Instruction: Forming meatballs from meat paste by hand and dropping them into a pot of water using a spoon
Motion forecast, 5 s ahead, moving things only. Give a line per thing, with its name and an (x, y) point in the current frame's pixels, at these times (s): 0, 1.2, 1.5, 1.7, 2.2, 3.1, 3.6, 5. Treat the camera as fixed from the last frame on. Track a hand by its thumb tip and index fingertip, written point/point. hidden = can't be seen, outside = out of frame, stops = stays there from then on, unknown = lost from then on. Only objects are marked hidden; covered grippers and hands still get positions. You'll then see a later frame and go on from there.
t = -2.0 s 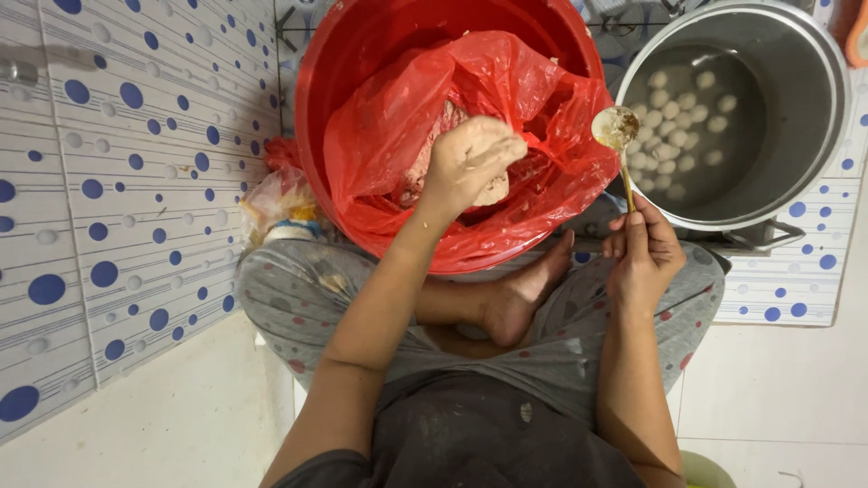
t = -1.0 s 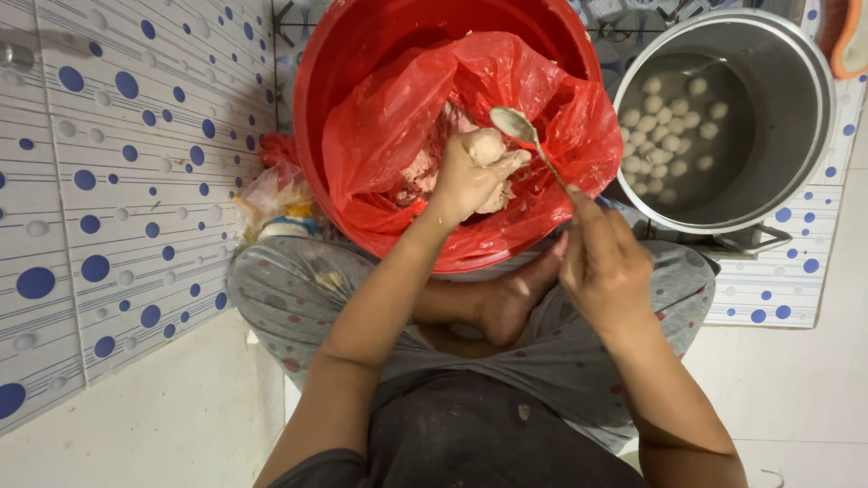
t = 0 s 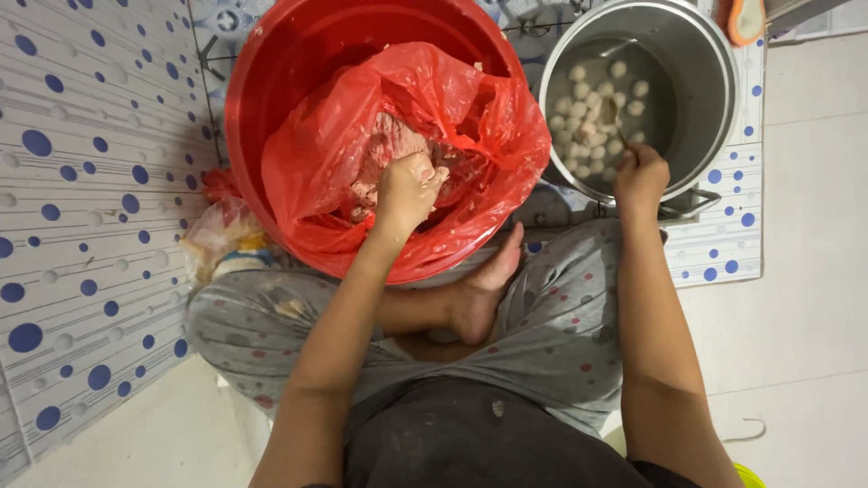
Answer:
gold metal spoon: (616, 126) (505, 199) (514, 187) (511, 184) (513, 182) (527, 169) (463, 160) (526, 165)
handful of pale meat paste: (426, 179) (403, 169) (409, 162) (412, 175) (419, 169) (417, 170) (434, 187) (419, 172)
left hand: (438, 170)/(428, 183) (434, 151)/(411, 169) (436, 145)/(429, 130) (435, 155)/(425, 158) (439, 157)/(432, 156) (436, 155)/(438, 154) (463, 156)/(450, 173) (430, 148)/(428, 137)
right hand: (631, 150)/(628, 145) (540, 232)/(529, 221) (551, 225)/(541, 211) (548, 226)/(539, 210) (551, 224)/(541, 207) (565, 216)/(556, 198) (514, 220)/(492, 199) (561, 196)/(552, 208)

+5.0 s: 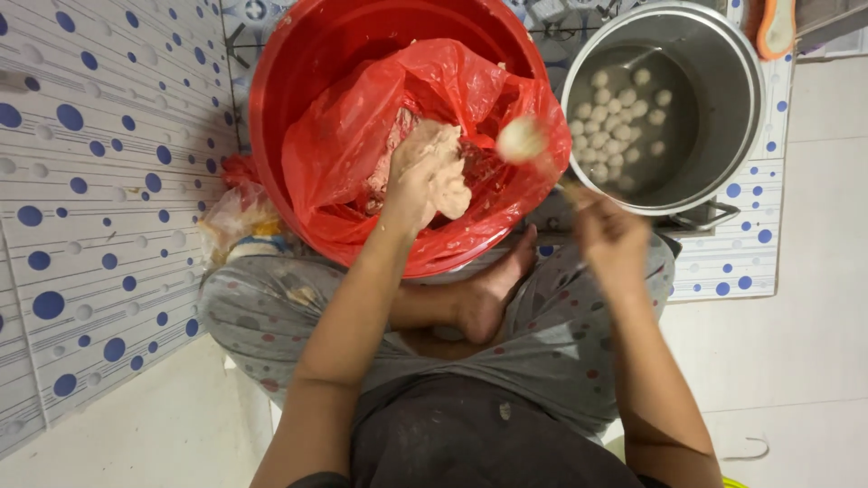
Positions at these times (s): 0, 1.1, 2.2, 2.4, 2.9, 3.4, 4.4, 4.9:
gold metal spoon: (545, 167) (551, 177) (566, 169) (552, 168) (484, 175) (590, 163) (495, 251) (497, 271)
handful of pale meat paste: (438, 168) (428, 165) (443, 170) (445, 170) (452, 187) (437, 180) (460, 216) (407, 220)
pale round meatball: hidden hidden hidden hidden (445, 160) (573, 132) hidden hidden
left hand: (450, 144)/(450, 133) (449, 145)/(446, 139) (464, 163)/(459, 165) (478, 161)/(470, 144) (483, 158)/(470, 171) (452, 174)/(442, 178) (501, 230)/(497, 214) (423, 205)/(393, 211)
right hand: (579, 200)/(569, 211) (575, 228)/(559, 211) (586, 222)/(575, 203) (581, 228)/(570, 209) (518, 231)/(505, 211) (621, 208)/(618, 205) (527, 264)/(514, 255) (542, 302)/(528, 293)

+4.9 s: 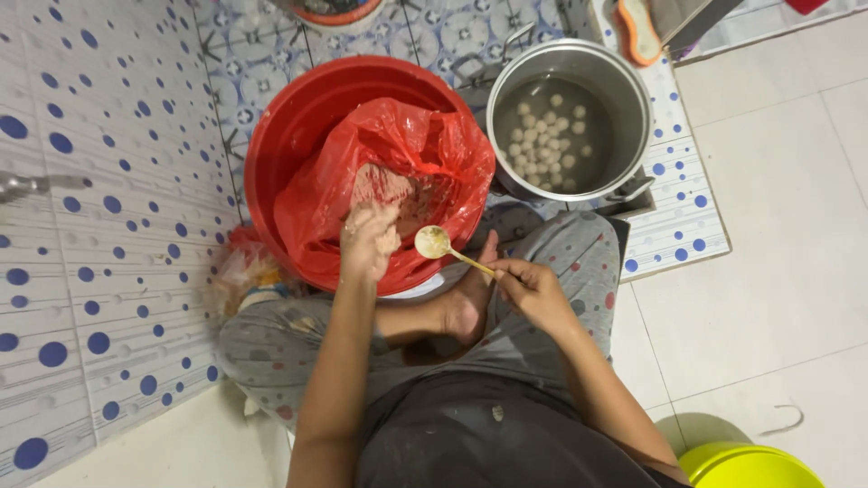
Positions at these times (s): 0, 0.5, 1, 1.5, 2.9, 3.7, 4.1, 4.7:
gold metal spoon: (457, 255) (482, 285) (497, 294) (505, 290) (544, 168) (458, 222) (436, 249) (416, 263)
handful of pale meat paste: (378, 232) (381, 256) (419, 298) (421, 307) (425, 239) (412, 221) (381, 212) (383, 218)
pale round meatball: hidden hidden hidden (417, 295) (524, 154) hidden hidden hidden
left hand: (389, 217)/(366, 226) (400, 245)/(395, 241) (431, 289)/(438, 289) (466, 304)/(443, 299) (440, 230)/(432, 235) (416, 180)/(408, 195) (393, 197)/(386, 199) (348, 191)/(376, 191)
right hand: (500, 273)/(487, 268) (526, 312)/(513, 304) (538, 324)/(525, 312) (553, 324)/(539, 312) (577, 194)/(567, 197) (495, 243)/(483, 241) (467, 276)/(454, 266) (469, 293)/(449, 281)

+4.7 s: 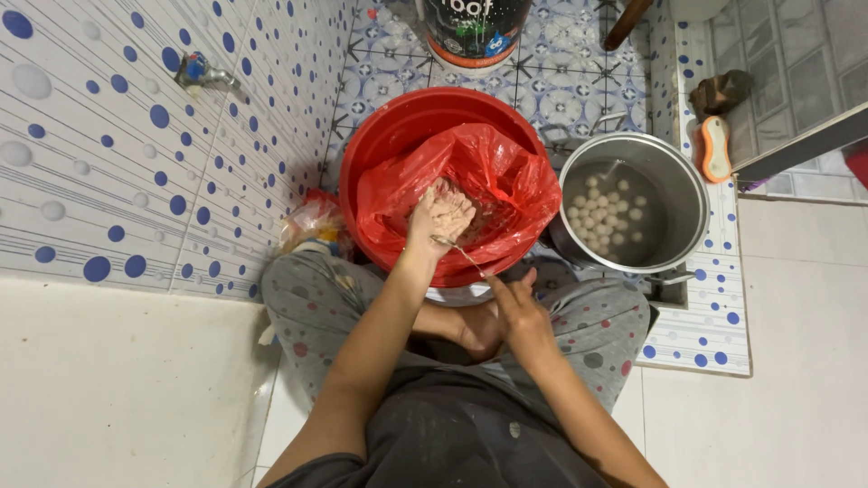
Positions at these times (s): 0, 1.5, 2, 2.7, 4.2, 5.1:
gold metal spoon: (465, 255) (569, 230) (570, 233) (558, 218) (608, 233) (611, 219)
handful of pale meat paste: (448, 214) (465, 233) (471, 230) (470, 223) (452, 203) (457, 197)
left hand: (428, 182)/(451, 190) (491, 240)/(484, 230) (493, 237)/(488, 225) (498, 230)/(492, 215) (463, 192)/(456, 193) (477, 161)/(470, 162)
right hand: (500, 297)/(488, 279) (584, 271)/(582, 257) (584, 273)/(581, 260) (578, 265)/(575, 248) (620, 243)/(618, 241) (623, 236)/(621, 231)

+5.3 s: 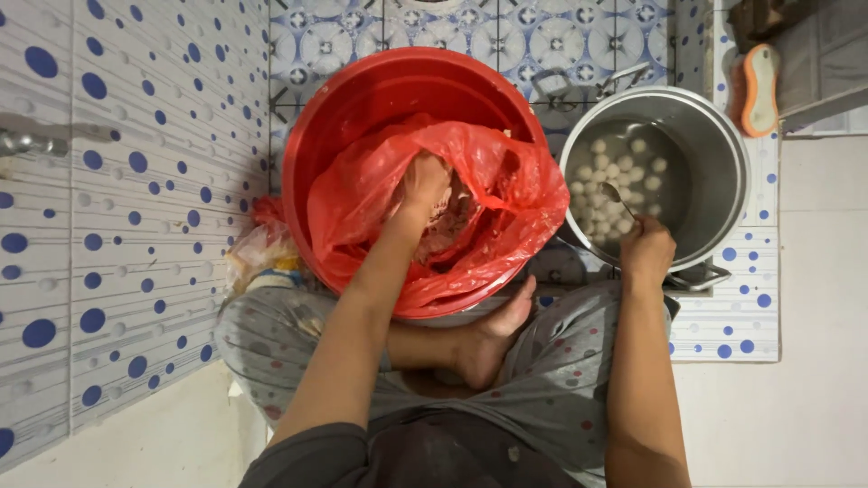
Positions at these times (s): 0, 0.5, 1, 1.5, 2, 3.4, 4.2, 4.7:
gold metal spoon: (623, 203) (620, 202) (626, 203) (626, 230) (633, 216) (622, 221) (572, 226) (501, 227)
handful of pale meat paste: (434, 190) (433, 197) (434, 220) (425, 228) (445, 240) (442, 213) (441, 224) (446, 220)
left hand: (453, 160)/(447, 160) (447, 187)/(438, 171) (442, 234)/(442, 226) (431, 230)/(423, 208) (444, 217)/(457, 181) (476, 219)/(470, 203) (473, 225)/(456, 233) (477, 225)/(468, 221)
right hand: (638, 224)/(636, 216) (637, 225)/(632, 216) (641, 226)/(638, 218) (638, 243)/(630, 237) (646, 239)/(641, 227) (643, 276)/(640, 259) (602, 283)/(595, 265) (538, 281)/(525, 265)

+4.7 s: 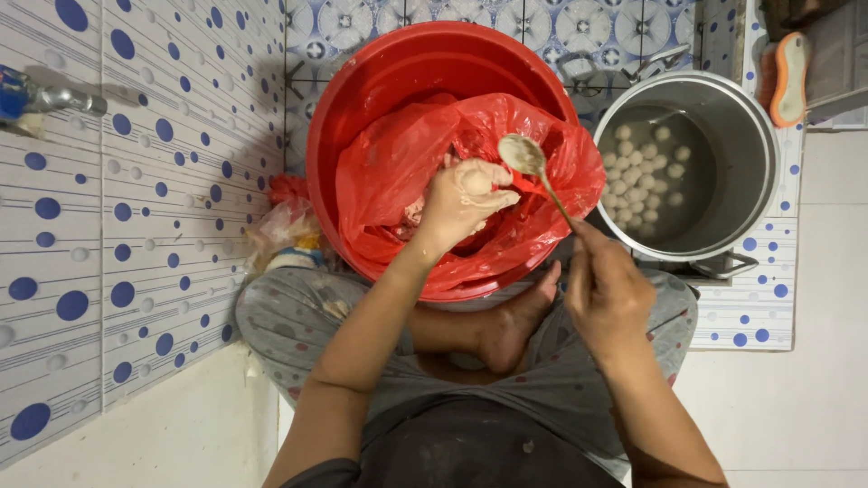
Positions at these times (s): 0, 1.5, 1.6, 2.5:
gold metal spoon: (545, 183) (578, 206) (526, 260) (762, 443)
handful of pale meat paste: (477, 183) (490, 212) (499, 232) (417, 274)
left hand: (510, 189)/(500, 185) (510, 178)/(486, 193) (499, 183)/(494, 209) (421, 236)/(419, 256)
right hand: (581, 239)/(570, 222) (616, 267)/(610, 262) (557, 300)/(557, 277) outside/(765, 476)

